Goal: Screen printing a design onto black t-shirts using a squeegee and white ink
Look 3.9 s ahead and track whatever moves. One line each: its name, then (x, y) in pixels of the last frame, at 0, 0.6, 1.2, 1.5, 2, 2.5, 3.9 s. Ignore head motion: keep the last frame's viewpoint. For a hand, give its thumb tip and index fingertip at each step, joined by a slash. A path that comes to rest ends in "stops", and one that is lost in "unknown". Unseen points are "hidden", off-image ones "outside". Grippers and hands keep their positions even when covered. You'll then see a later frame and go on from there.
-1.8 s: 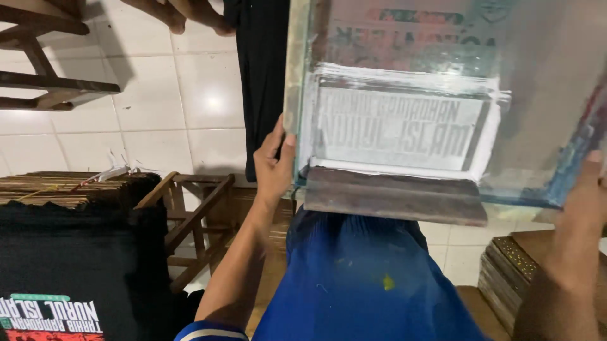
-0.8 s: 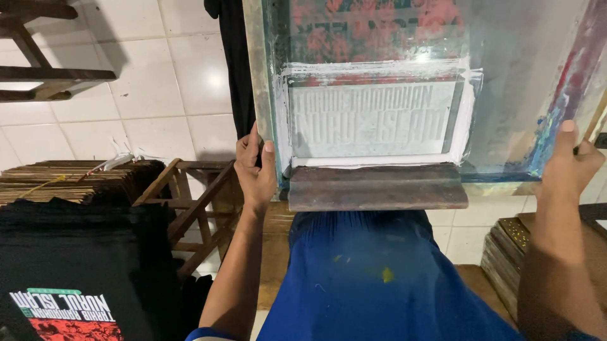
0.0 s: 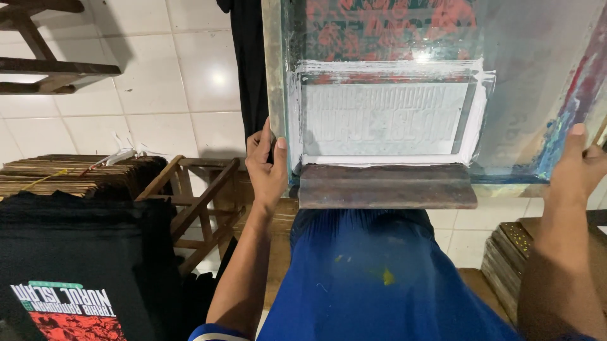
left hand: (281, 143)/(267, 120) (280, 142)/(267, 120) (281, 142)/(268, 121) (281, 142)/(267, 121) (283, 143)/(268, 121) (281, 143)/(264, 122) (276, 128)/(261, 106)
right hand: (582, 127)/(585, 164) (580, 128)/(584, 138) (582, 127)/(584, 142) (579, 127)/(579, 146) (575, 127)/(576, 153) (573, 123)/(581, 160) (574, 122)/(580, 157)

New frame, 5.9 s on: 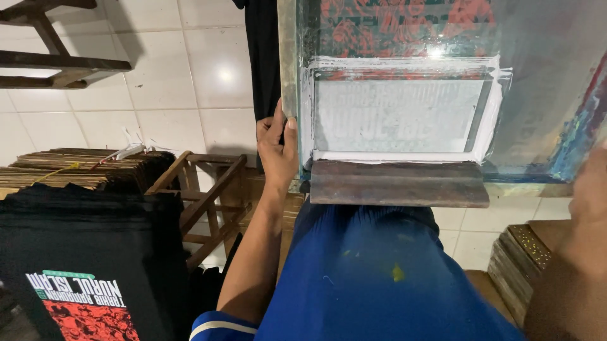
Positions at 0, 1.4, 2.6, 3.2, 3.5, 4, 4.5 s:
wooden squeegee: (398, 184) (398, 184) (398, 184) (398, 184) (398, 184) (397, 180) (415, 143)
right hand: (600, 145)/(582, 155) (533, 175)/(518, 189) (533, 175)/(518, 188) (530, 180)/(519, 197) (530, 180)/(516, 198) (453, 200)/(477, 184) (401, 159)/(404, 145)

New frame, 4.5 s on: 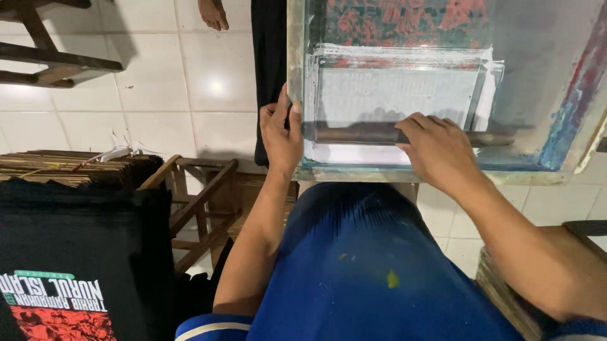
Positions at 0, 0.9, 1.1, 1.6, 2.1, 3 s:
wooden screen printing frame: (444, 57) (447, 46) (447, 42) (442, 42) (437, 46) (447, 54)
wooden squeegee: (413, 136) (408, 127) (421, 65) (419, 120) (406, 158) (400, 170)
right hand: (401, 149)/(403, 136) (398, 120)/(390, 112) (409, 76)/(401, 67) (411, 127)/(402, 113) (400, 158)/(390, 144) (393, 170)/(386, 162)

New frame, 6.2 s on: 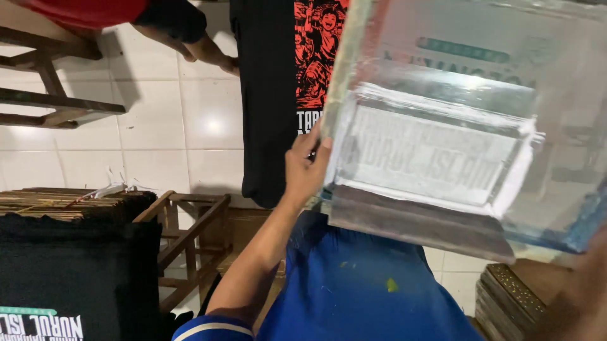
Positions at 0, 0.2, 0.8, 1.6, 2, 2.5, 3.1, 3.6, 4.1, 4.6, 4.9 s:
wooden screen printing frame: (479, 106) (438, 91) (410, 82) (407, 88) (407, 90) (408, 89) (408, 86) (407, 87) (408, 90) stops
wooden squeegee: (419, 224) (385, 198) (375, 187) stops
left hand: (327, 143)/(320, 120) (288, 137)/(280, 118) (280, 137)/(270, 120) stops
right hand: (602, 190)/(576, 199) (566, 153)/(550, 174) (529, 135)/(526, 159) (531, 138)/(534, 167) (531, 140)/(533, 168) (530, 139)/(530, 162) (529, 135)/(535, 166) (529, 137)/(536, 169) (530, 139)/(533, 168) (530, 139)/(533, 170) (529, 140)/(519, 162)

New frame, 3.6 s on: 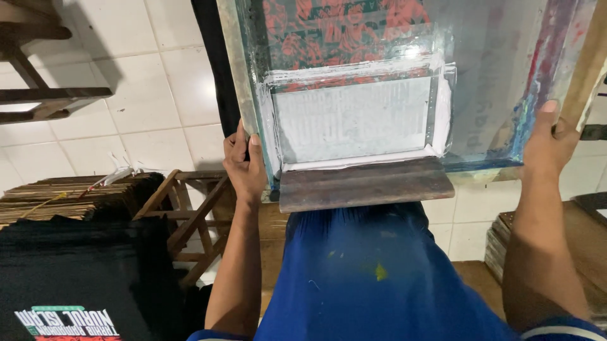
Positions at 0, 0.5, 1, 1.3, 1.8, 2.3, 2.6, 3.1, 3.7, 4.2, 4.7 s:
wooden screen printing frame: (400, 59) (401, 62) (401, 61) (400, 63) (401, 62) (401, 61) (401, 62) (400, 63) (399, 64) (399, 66) (387, 69)
wooden squeegee: (366, 185) (366, 185) (366, 185) (366, 185) (366, 185) (366, 185) (366, 185) (366, 185) (366, 185) (366, 185) (374, 158)
right hand: (552, 103)/(556, 142) (553, 104)/(553, 140) (553, 103)/(553, 141) (553, 104)/(538, 130) (552, 103)/(552, 137) (550, 104)/(553, 140) (553, 102)/(554, 138) (553, 102)/(552, 133) (554, 107)/(544, 114) (548, 110)/(537, 116) (359, 172)/(357, 157)

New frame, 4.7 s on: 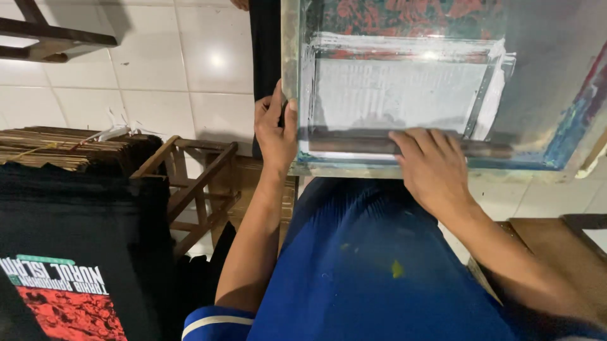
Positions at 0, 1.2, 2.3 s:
wooden squeegee: (410, 145) (425, 63) (405, 144)
right hand: (392, 157)/(393, 141) (410, 72)/(404, 64) (398, 141)/(388, 136)

